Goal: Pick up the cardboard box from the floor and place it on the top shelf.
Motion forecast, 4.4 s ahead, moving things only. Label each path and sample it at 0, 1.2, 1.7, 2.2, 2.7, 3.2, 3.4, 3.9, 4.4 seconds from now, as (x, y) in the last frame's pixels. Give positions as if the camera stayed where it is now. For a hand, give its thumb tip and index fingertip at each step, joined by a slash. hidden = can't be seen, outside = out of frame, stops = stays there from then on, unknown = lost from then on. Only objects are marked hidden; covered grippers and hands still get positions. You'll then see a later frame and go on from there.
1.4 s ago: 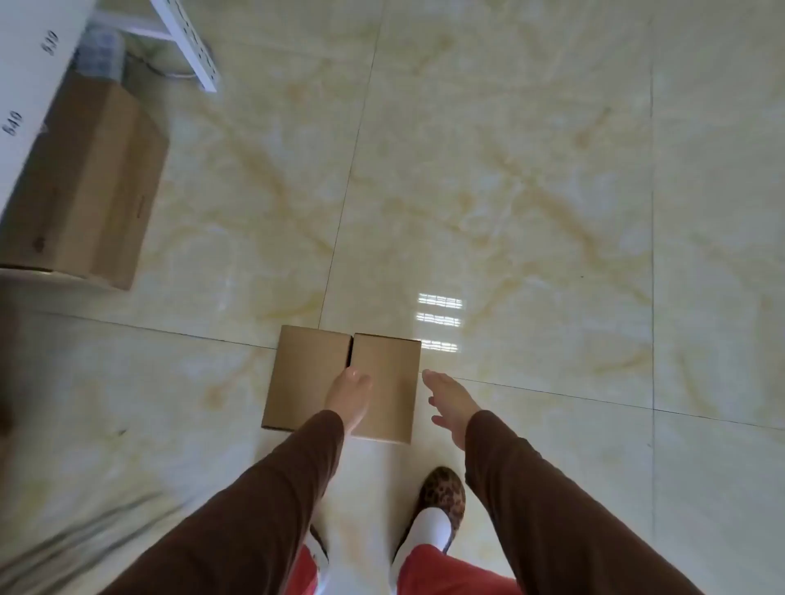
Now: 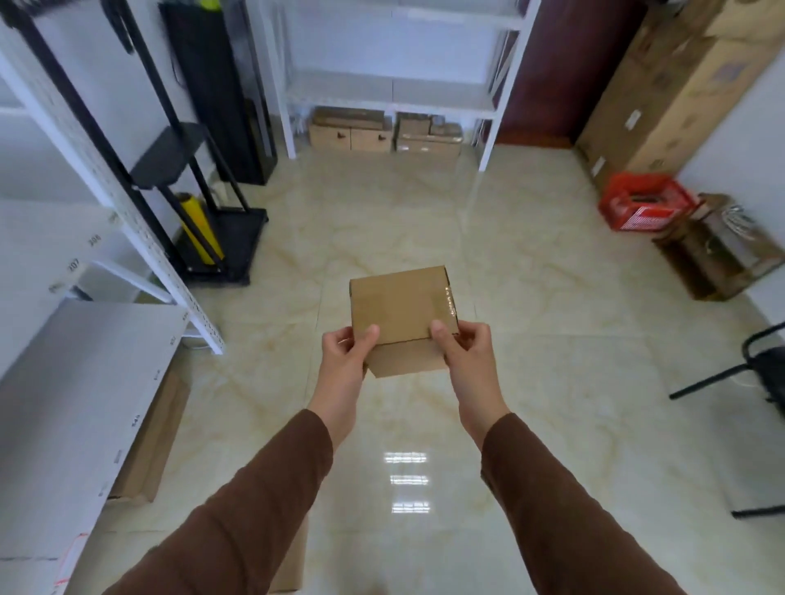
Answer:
small cardboard box with shipping label: (404, 319) (468, 46) (423, 1) outside outside outside outside outside outside
left hand: (377, 329)/(361, 330) (479, 53)/(458, 39) (413, 6)/(407, 7) outside outside outside outside outside outside
right hand: (432, 323)/(449, 323) (497, 71)/(480, 77) (440, 22)/(442, 15) outside outside outside outside outside outside

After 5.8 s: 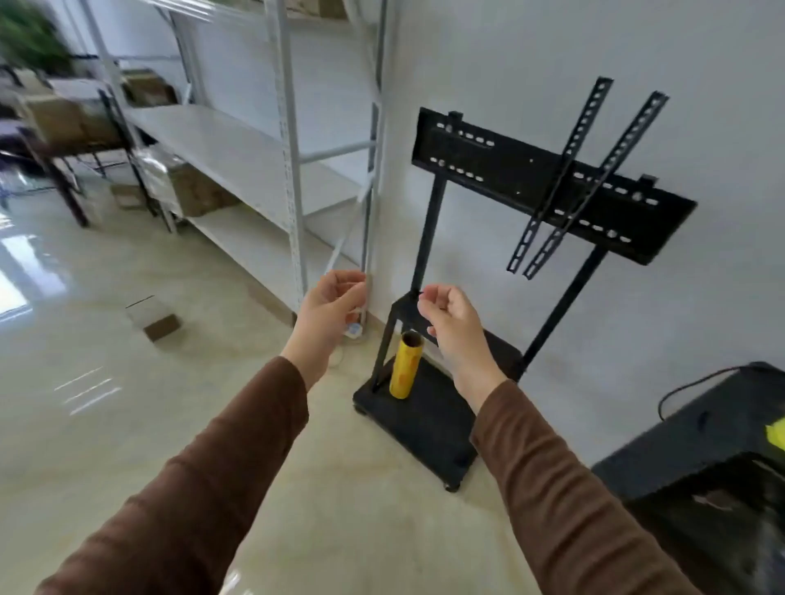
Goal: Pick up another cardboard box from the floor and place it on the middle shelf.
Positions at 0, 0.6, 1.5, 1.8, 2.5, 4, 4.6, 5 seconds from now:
left hand: (363, 290)/(366, 283) (83, 265)/(90, 261) outside outside outside (116, 191)/(118, 193) (131, 266)/(143, 275) (145, 294)/(159, 300)
right hand: (422, 302)/(422, 296) (142, 257)/(148, 252) (16, 198)/(16, 196) (17, 179)/(23, 181) (35, 146)/(40, 147) (89, 201)/(91, 213) (109, 277)/(109, 291) (124, 302)/(126, 314)

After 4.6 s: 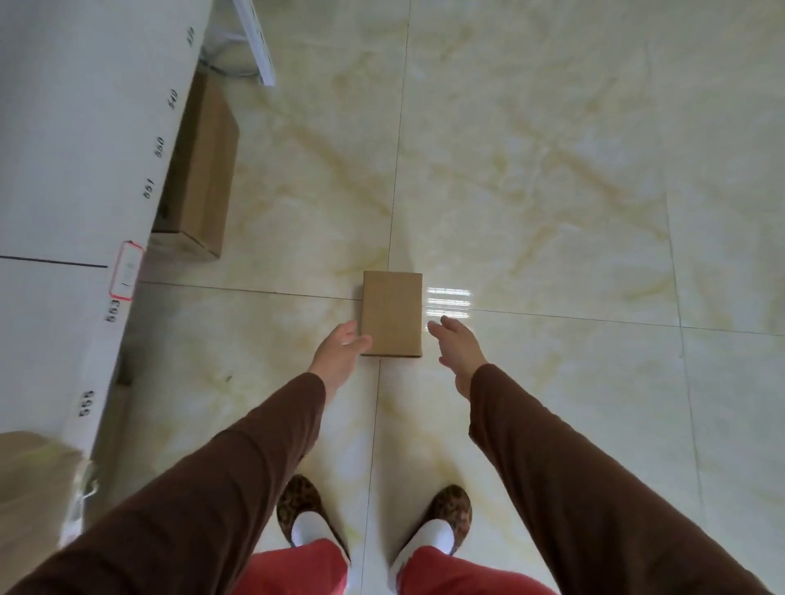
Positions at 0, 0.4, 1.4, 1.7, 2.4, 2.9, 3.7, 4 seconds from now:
small cardboard box with shipping label: (392, 314) (392, 314) hidden hidden hidden hidden outside outside
right hand: (428, 325)/(441, 319) (418, 333)/(423, 328) unknown

